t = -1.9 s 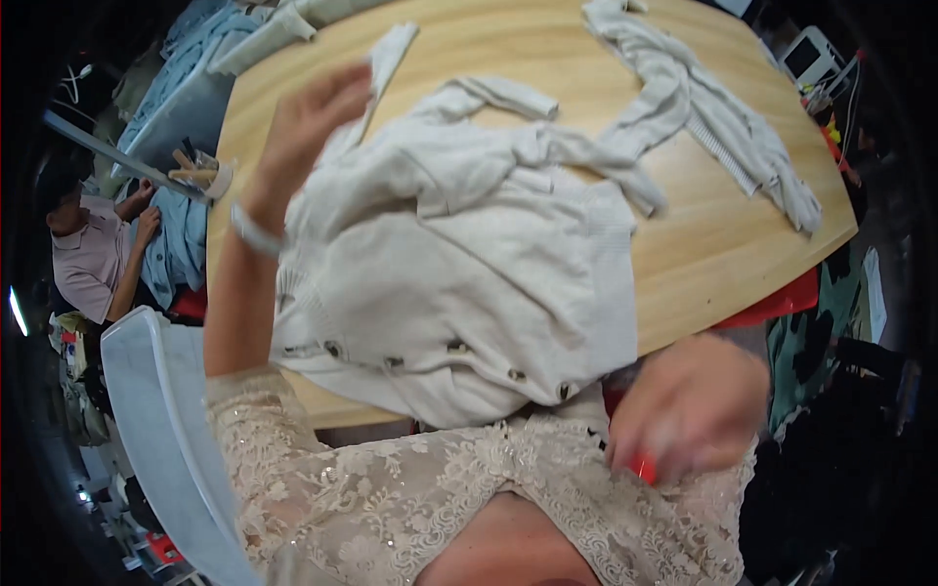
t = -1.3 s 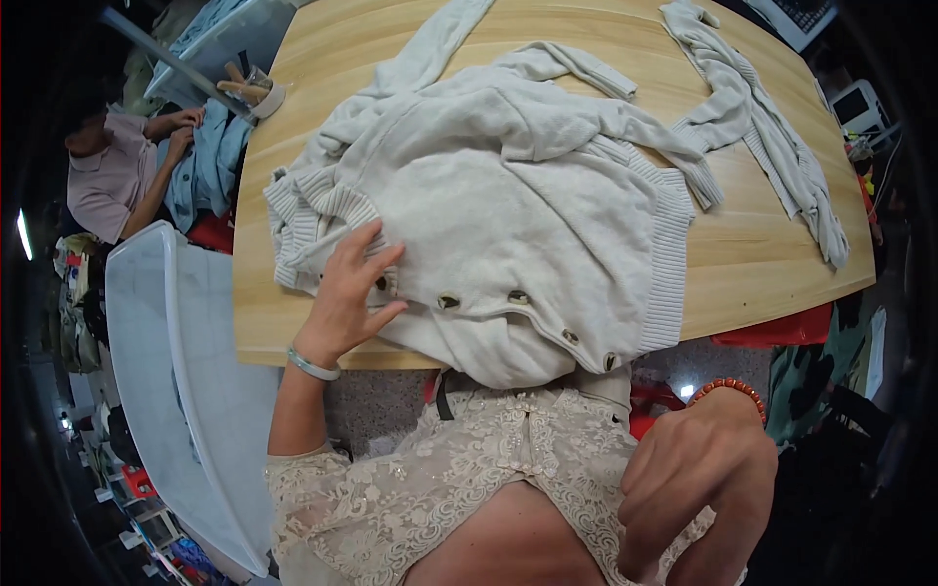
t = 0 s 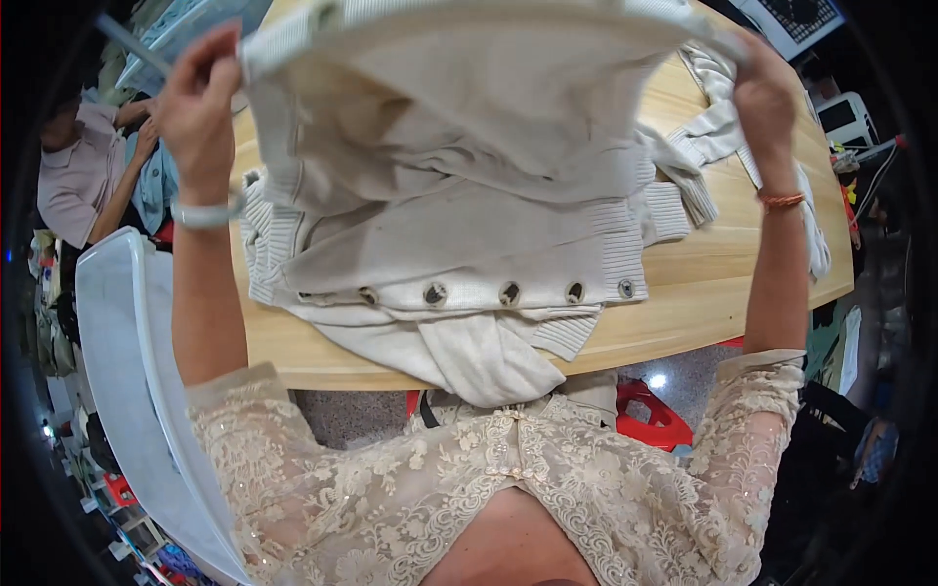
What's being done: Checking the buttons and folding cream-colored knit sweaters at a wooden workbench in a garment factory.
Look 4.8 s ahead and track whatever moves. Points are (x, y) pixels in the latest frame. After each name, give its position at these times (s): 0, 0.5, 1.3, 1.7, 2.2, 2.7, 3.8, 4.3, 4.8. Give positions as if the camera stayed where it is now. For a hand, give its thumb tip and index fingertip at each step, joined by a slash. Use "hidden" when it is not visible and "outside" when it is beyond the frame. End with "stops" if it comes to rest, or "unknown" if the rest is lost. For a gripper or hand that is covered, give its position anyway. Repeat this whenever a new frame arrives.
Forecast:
cream knit button cardigan: (454, 125) (435, 175) (518, 241) (485, 227) (461, 225) (461, 221) (538, 226) (490, 237) (560, 234)
left hand: (228, 59)/(228, 33) (306, 301)/(297, 268) (285, 362)/(292, 344) (369, 307)/(364, 286) (371, 320)/(367, 310) (361, 272)/(355, 256) (363, 308)/(375, 290) (329, 278)/(334, 268) (416, 240)/(413, 224)
right hand: (744, 61)/(736, 33) (505, 214)/(498, 198) (700, 401)/(726, 383) (653, 229)/(653, 209) (392, 322)/(385, 302) (392, 327)/(383, 309) (412, 318)/(390, 292) (430, 314)/(428, 301) (444, 297)/(449, 292)

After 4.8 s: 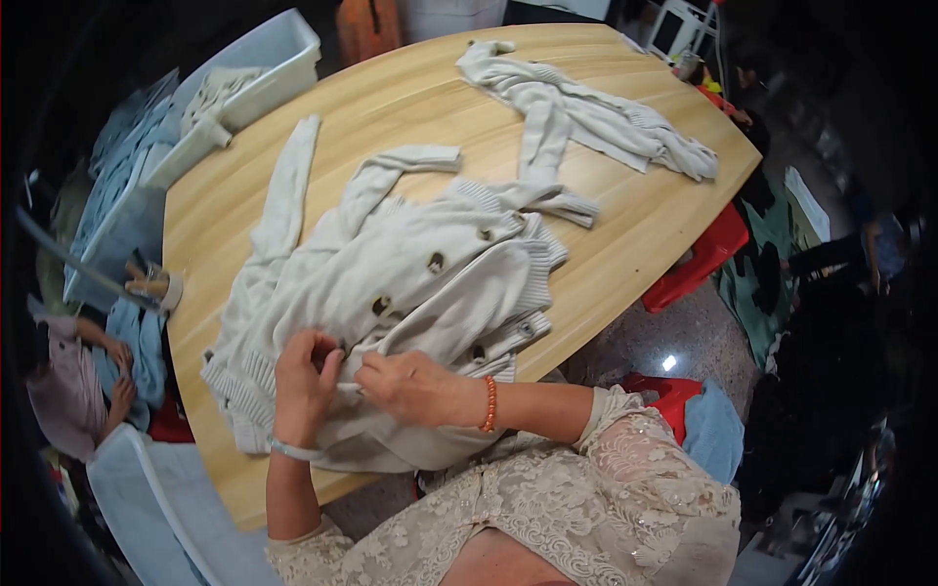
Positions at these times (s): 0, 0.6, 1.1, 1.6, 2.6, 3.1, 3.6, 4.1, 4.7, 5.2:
cream knit button cardigan: (410, 300) (421, 277) (411, 283) (415, 298) (422, 273) (424, 270) (404, 286) (409, 300) (450, 274) (439, 272)
left hand: (337, 357)/(328, 346) (339, 361)/(338, 357) (339, 385)/(345, 367) (340, 388)/(344, 377) (397, 331)/(392, 330) (402, 362)/(401, 333) (385, 356)/(394, 345) (381, 343)/(365, 337) (432, 313)/(423, 304) (435, 334)/(442, 314)
right hand: (374, 390)/(374, 384) (369, 370)/(357, 356) (379, 381)/(359, 364) (384, 383)/(366, 374) (421, 355)/(416, 347) (418, 356)/(409, 328) (432, 349)/(417, 339) (469, 336)/(468, 326) (455, 341)/(460, 332) (448, 341)/(453, 310)

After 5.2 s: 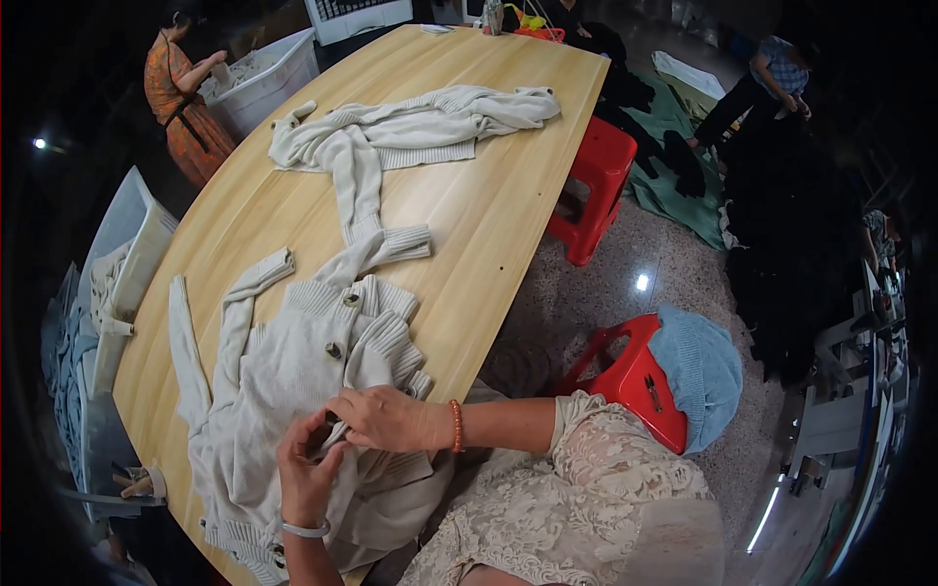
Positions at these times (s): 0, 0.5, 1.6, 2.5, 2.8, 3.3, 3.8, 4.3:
cream knit button cardigan: (308, 384) (304, 396) (302, 403) (285, 399) (283, 396) (288, 403) (289, 394) (288, 392)
left hand: (333, 438)/(329, 419) (325, 435)/(329, 420) (333, 433)/(328, 426) (357, 365)/(360, 370) (371, 378)/(369, 375) (354, 391)/(361, 374) (357, 394)/(362, 383) (373, 394)/(357, 388)
right hand: (352, 436)/(338, 410) (367, 415)/(339, 408) (354, 428)/(353, 415) (383, 385)/(371, 369) (389, 388)/(367, 359) (393, 377)/(372, 368) (392, 388)/(374, 383) (424, 382)/(426, 368)

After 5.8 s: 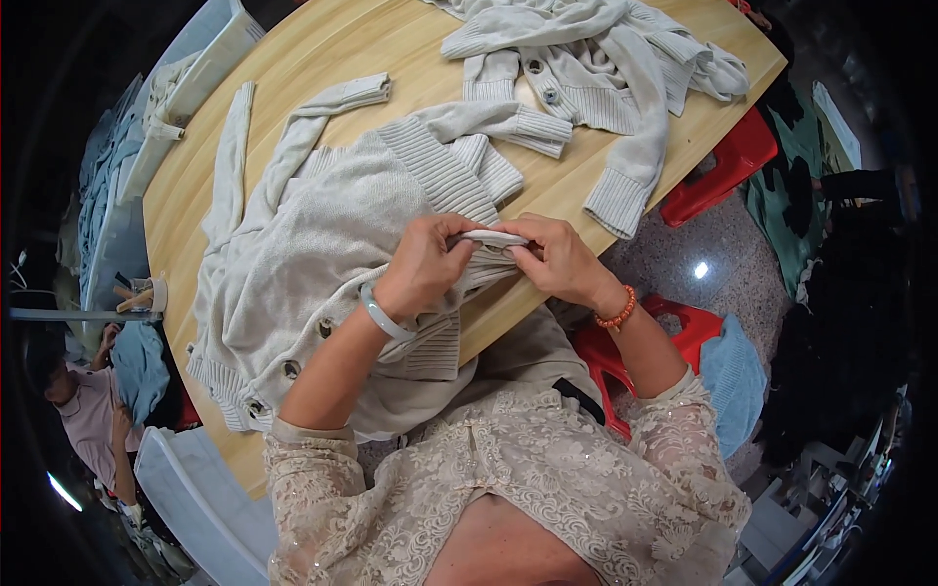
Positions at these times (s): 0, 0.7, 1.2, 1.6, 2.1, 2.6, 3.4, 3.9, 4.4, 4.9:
cream knit button cardigan: (352, 242) (321, 290) (308, 293) (269, 365) (586, 104) (802, 222) hidden hidden hidden hidden
cream knit button cardigan: (227, 393) (227, 393) (227, 393) (227, 393) (227, 393) (227, 393) (227, 393) (299, 328) (283, 333) (310, 289)
left hand: (470, 248)/(479, 240) (488, 244)/(497, 226) (286, 374)/(215, 357) (259, 374)/(221, 345) (488, 301)/(227, 194) (692, 408)/(757, 272) (109, 132)/(139, 103) (279, 412)/(264, 387) (205, 374)/(198, 360) (215, 363)/(203, 343)
right hand: (515, 251)/(497, 233) (506, 239)/(508, 208) (570, 120)/(557, 95) (362, 349)/(306, 285) (614, 140)/(600, 70) (677, 251)/(677, 202) (465, 155)/(446, 115) (460, 298)/(413, 284) (441, 164)/(425, 159) (411, 180)/(391, 168)

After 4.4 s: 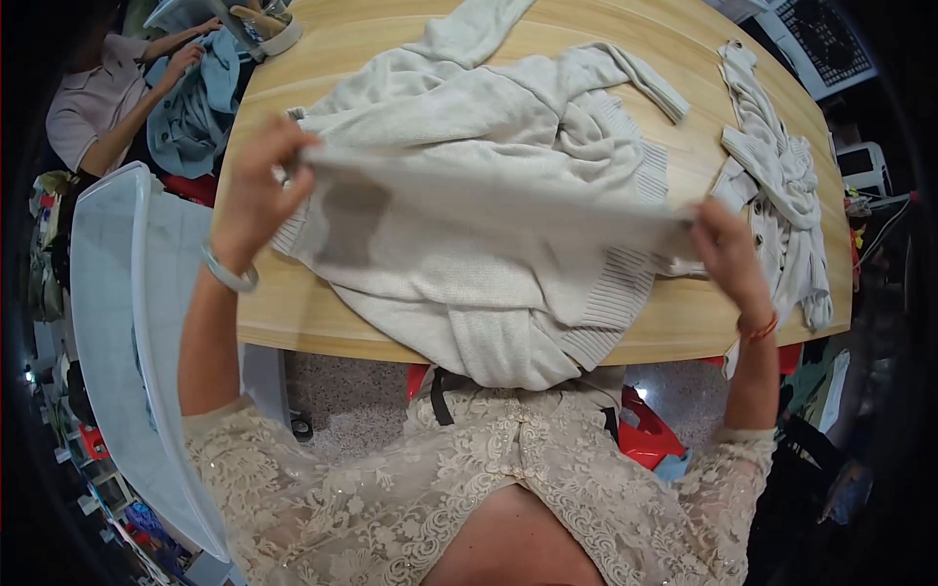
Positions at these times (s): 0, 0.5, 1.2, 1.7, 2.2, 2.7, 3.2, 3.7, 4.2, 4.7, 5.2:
cream knit button cardigan: (491, 212) (526, 181) (555, 200) (616, 195) (546, 186) (530, 183) (512, 177) (505, 180) (514, 185) (522, 192) (536, 183)
left hand: (304, 159)/(316, 136) (306, 154)/(318, 123) (386, 244)/(380, 217) (358, 221)/(355, 200) (392, 238)/(389, 224) (385, 192)/(381, 179) (405, 204)/(408, 199) (405, 216)/(409, 209) (393, 233)/(404, 211) (390, 216)/(399, 208) (472, 185)/(482, 160)
right hand: (704, 223)/(698, 208) (665, 202)/(665, 181) (688, 213)/(694, 194) (739, 218)/(734, 216) (437, 246)/(426, 203) (423, 244)/(425, 229) (424, 238)/(415, 202) (422, 250)/(421, 209) (426, 239)/(423, 209) (436, 242)/(426, 222) (484, 230)/(484, 219)

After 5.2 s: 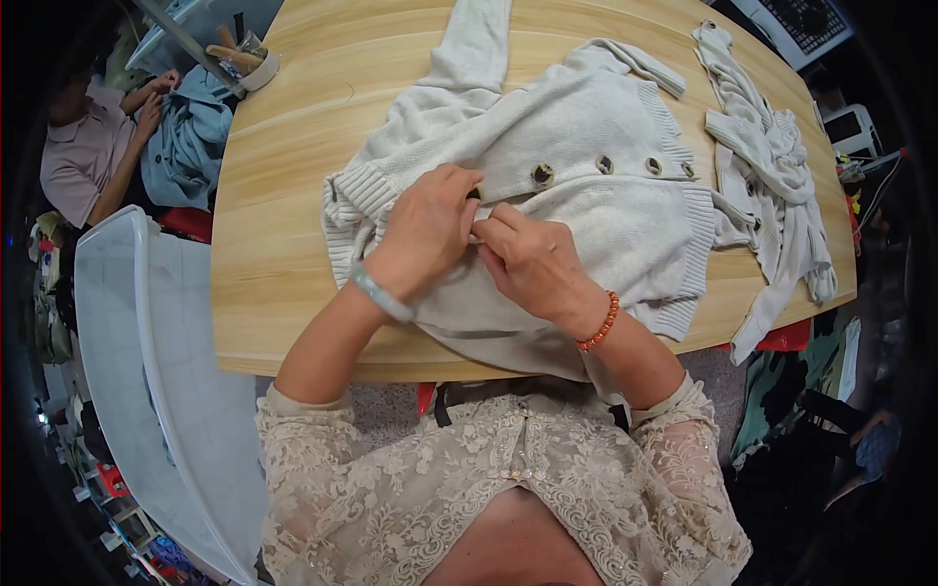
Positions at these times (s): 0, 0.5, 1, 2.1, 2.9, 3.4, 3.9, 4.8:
cream knit button cardigan: (535, 198) (558, 200) (559, 200) (562, 202) (580, 207) (563, 216) (566, 215) (599, 217)
left hand: (471, 202)/(478, 178) (473, 198)/(473, 200) (457, 230)/(471, 207) (513, 189)/(523, 172) (533, 216)/(540, 201) (516, 206)/(528, 201) (503, 211)/(495, 199) (596, 200)/(588, 200)
right hand: (488, 245)/(486, 235) (482, 235)/(485, 213) (481, 236)/(487, 209) (562, 222)/(559, 214) (548, 225)/(554, 193) (565, 213)/(555, 201) (599, 243)/(603, 233) (594, 233)/(609, 205)

